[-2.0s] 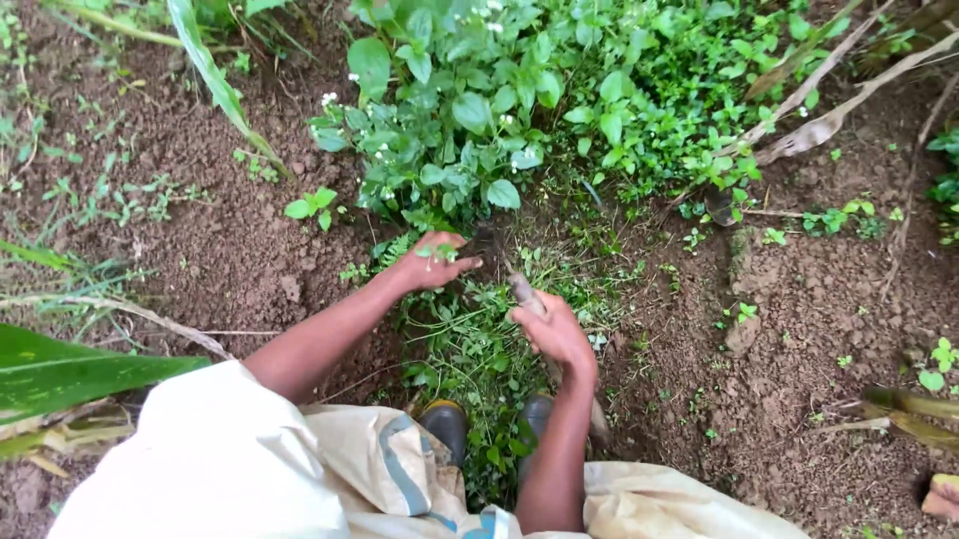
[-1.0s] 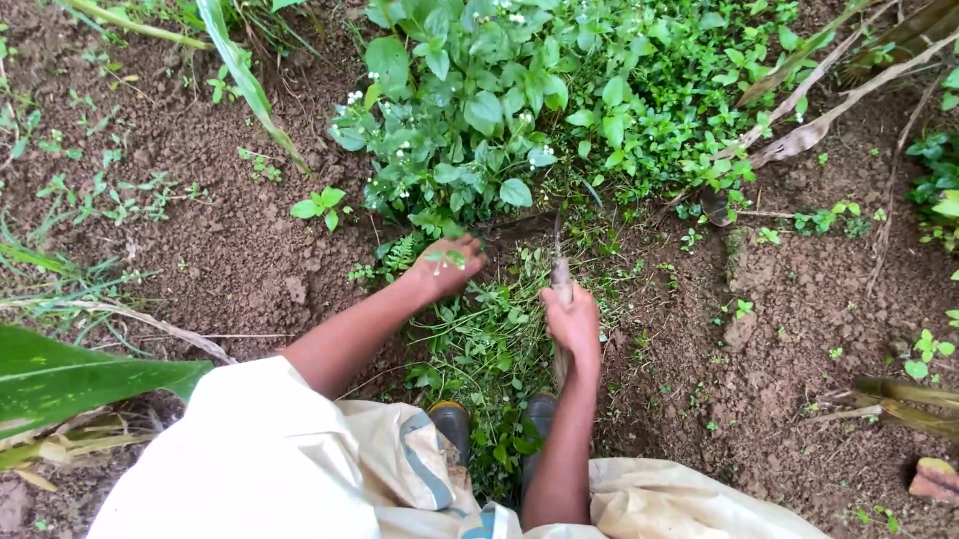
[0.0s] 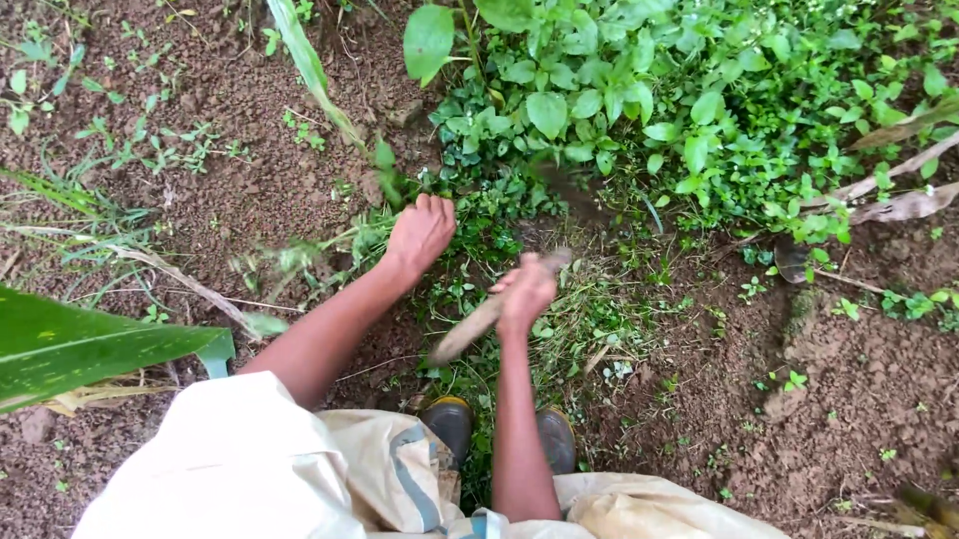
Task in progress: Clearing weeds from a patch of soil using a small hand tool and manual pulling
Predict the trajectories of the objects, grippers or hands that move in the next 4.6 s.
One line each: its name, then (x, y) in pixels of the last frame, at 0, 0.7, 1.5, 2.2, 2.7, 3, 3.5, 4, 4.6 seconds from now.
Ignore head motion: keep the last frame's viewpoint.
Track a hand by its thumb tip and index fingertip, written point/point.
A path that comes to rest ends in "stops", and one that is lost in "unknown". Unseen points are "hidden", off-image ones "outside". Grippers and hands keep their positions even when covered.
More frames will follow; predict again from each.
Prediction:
small wooden-handled hoe: (533, 275) (551, 265) (491, 294) (544, 278) (582, 302) (635, 310) (559, 301) (532, 297) (569, 310)
tall white-flowered weed: (337, 247) (340, 264) (342, 270) (341, 296) (423, 323) (496, 359) hidden hidden hidden
left hand: (440, 221)/(436, 210) (438, 230)/(435, 227) (436, 234)/(435, 235) (433, 253)/(434, 260) (481, 291)/(472, 283) (569, 301)/(558, 292) (432, 247)/(431, 238) (431, 254)/(431, 255) (460, 319)/(476, 313)
right hand: (531, 254)/(523, 258) (550, 244)/(554, 248) (480, 277)/(476, 284) (533, 263)/(529, 267) (566, 290)/(567, 298) (621, 296)/(619, 304) (549, 288)/(544, 295) (518, 288)/(519, 290) (548, 307)/(552, 307)

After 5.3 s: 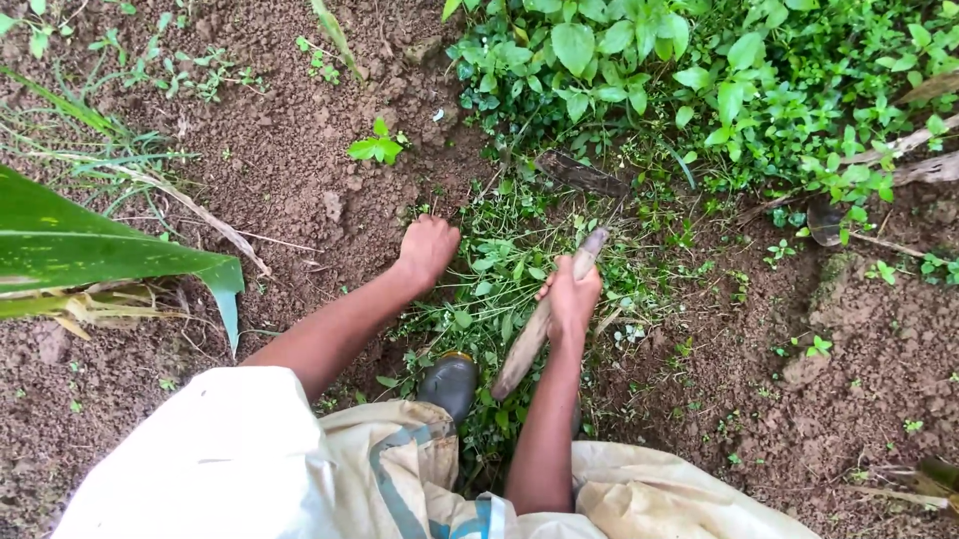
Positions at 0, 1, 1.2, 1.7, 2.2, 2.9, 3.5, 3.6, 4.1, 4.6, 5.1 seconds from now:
small wooden-handled hoe: (581, 260) (491, 310) (523, 301) (555, 281) (579, 281) (582, 275) (573, 279) (571, 281) (599, 266) (556, 243) (550, 260)
handful of loose green weeds: (482, 269) (462, 276) (464, 282) (490, 284) (484, 282) (495, 283) (503, 288) (503, 288) (503, 288) (503, 288) (491, 297)
left hand: (436, 243)/(435, 246) (429, 268)/(432, 271) (426, 271)/(426, 275) (469, 291)/(477, 286) (428, 252)/(440, 230) (493, 283)/(508, 282) (461, 265)/(472, 257) (476, 256)/(484, 248) (504, 209)/(523, 192) (492, 242)/(496, 245) (504, 258)/(501, 247)
right hand: (559, 260)/(562, 261) (474, 316)/(477, 313) (498, 297)/(510, 292) (520, 286)/(539, 280) (557, 281)/(565, 277) (560, 273)/(565, 273) (551, 275)/(556, 275) (551, 277)/(555, 278) (584, 254)/(585, 259) (542, 238)/(545, 239) (526, 262)/(541, 264)

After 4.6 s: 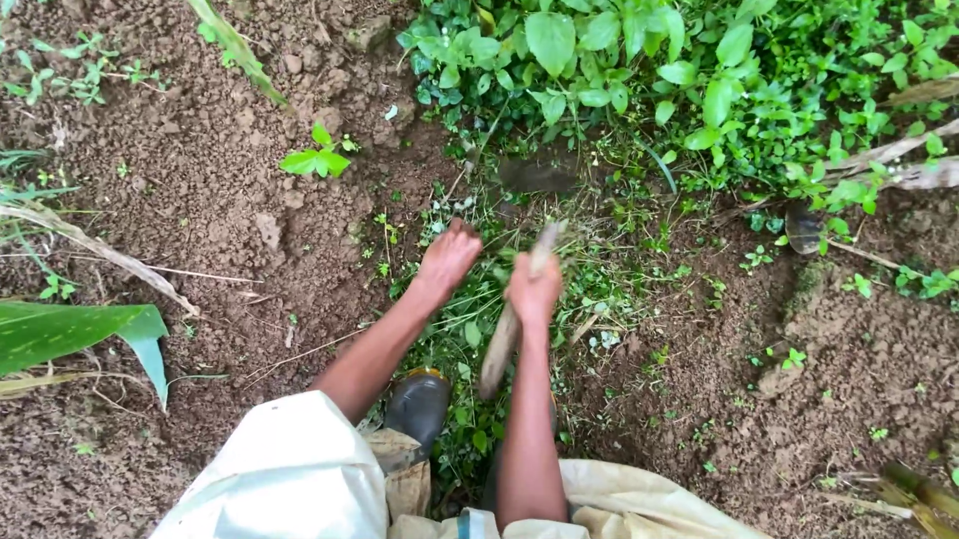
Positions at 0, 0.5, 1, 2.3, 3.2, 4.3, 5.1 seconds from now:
small wooden-handled hoe: (536, 262) (528, 275) (508, 278) (566, 279) (555, 264) (539, 282) (559, 282)
handful of loose green weeds: (477, 299) (466, 320) (450, 332) (492, 268) (473, 297) (479, 311) (477, 321)
left hand: (462, 251)/(467, 253) (479, 277)/(475, 264) (441, 239)/(443, 241) (486, 287)/(498, 282) (471, 227)/(477, 229) (478, 282)/(482, 273) (444, 219)/(449, 219)
right hand: (521, 257)/(524, 256) (503, 281)/(518, 278) (494, 287)/(505, 278) (547, 276)/(549, 280) (536, 261)/(539, 258) (516, 287)/(525, 286) (540, 284)/(546, 279)

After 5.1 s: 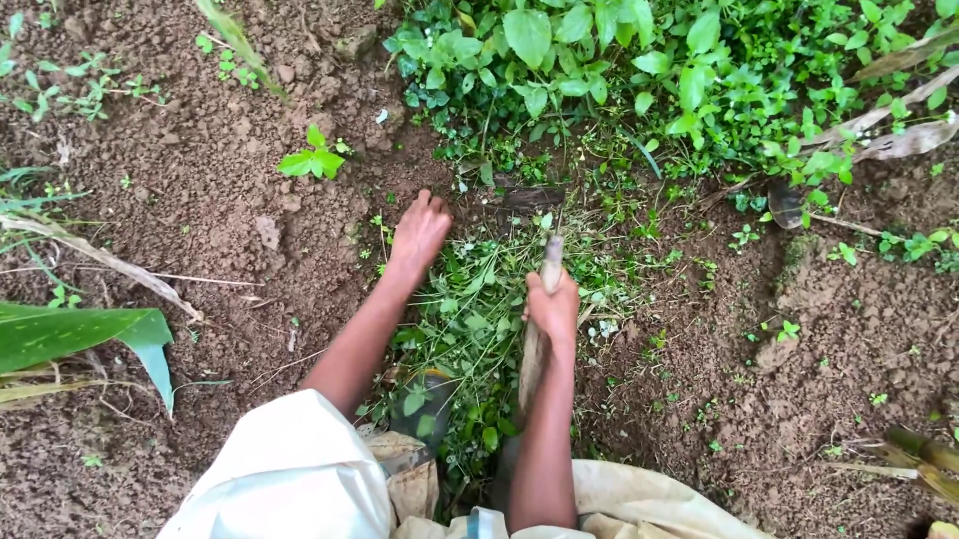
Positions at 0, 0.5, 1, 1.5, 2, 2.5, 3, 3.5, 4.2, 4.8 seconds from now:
small wooden-handled hoe: (550, 274) (565, 270) (563, 272) (567, 272) (525, 277) (544, 287) (543, 283) (559, 260) (704, 227) (743, 197)
left hand: (435, 220)/(440, 220) (486, 279)/(499, 276) (433, 204)/(441, 190) (460, 253)/(470, 244) (396, 255)/(394, 241) (402, 251)/(403, 252) (449, 233)/(422, 199) (478, 197)/(467, 205) (535, 152)/(541, 144) (605, 104)/(609, 100)
right hand: (532, 277)/(537, 272) (545, 272)/(551, 269) (542, 274)/(544, 277) (547, 273)/(551, 271) (507, 283)/(505, 287) (524, 294)/(525, 296) (522, 294)/(527, 286) (535, 277)/(539, 271) (692, 192)/(698, 206) (733, 170)/(743, 183)

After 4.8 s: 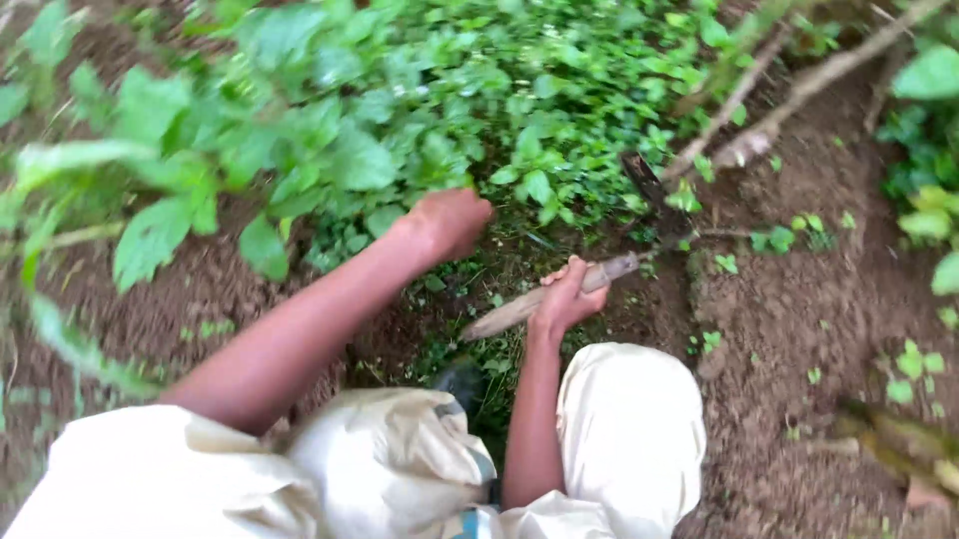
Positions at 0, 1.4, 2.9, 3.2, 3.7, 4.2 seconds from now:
small wooden-handled hoe: (590, 279) (608, 350) (625, 362) (620, 354) (624, 369) (620, 364)
left hand: (462, 243)/(466, 236) (594, 248)/(587, 248) (600, 245)/(606, 246) (577, 234)/(581, 237) (635, 304)/(649, 279) (587, 239)/(584, 246)
right hand: (574, 259)/(584, 268) (583, 345)/(584, 361) (617, 344)/(619, 350) (610, 336)/(611, 341) (613, 349)/(614, 355) (610, 345)/(611, 350)

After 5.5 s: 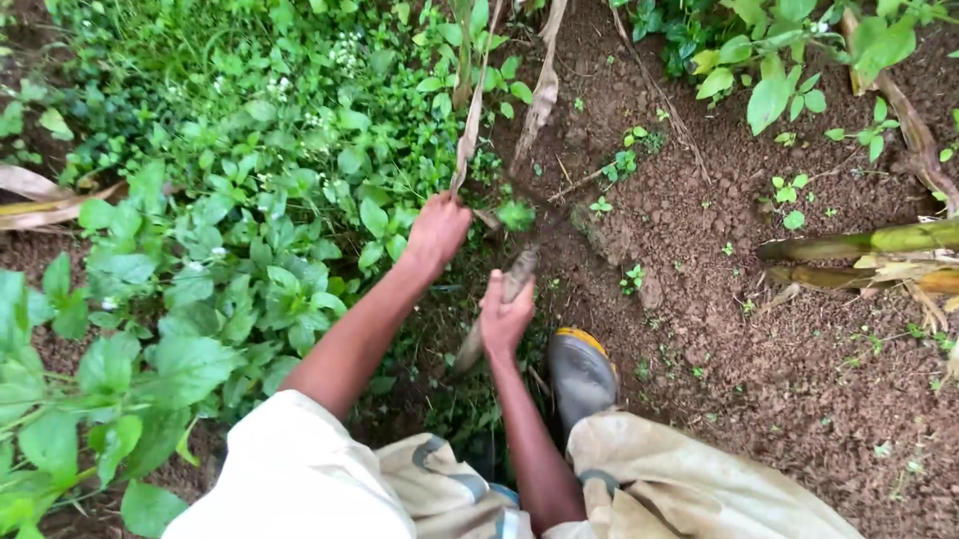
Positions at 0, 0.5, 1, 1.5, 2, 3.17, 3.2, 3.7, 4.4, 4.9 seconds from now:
small wooden-handled hoe: (512, 281) (534, 288) (507, 289) (486, 288) (486, 301) (514, 266) (510, 265) (520, 281) (546, 283) (536, 286)
long narrow dry maize leaf: (474, 117) (466, 129) (450, 125) (439, 123) (449, 133) (481, 127) stops
left hand: (457, 219)/(458, 221) (442, 231)/(446, 234) (420, 234)/(423, 238) (403, 239)/(404, 243) (422, 245)/(415, 229) (459, 228)/(460, 229) (459, 228)/(461, 229) (456, 262)/(451, 259) (501, 235)/(504, 232) (469, 238)/(473, 240)
right hand: (497, 274)/(505, 272) (521, 278)/(525, 282) (491, 282)/(491, 285) (469, 280)/(471, 279) (466, 295)/(473, 295) (494, 266)/(501, 266) (493, 267)/(501, 265) (505, 280)/(506, 282) (530, 280)/(529, 289) (519, 282)/(520, 283)

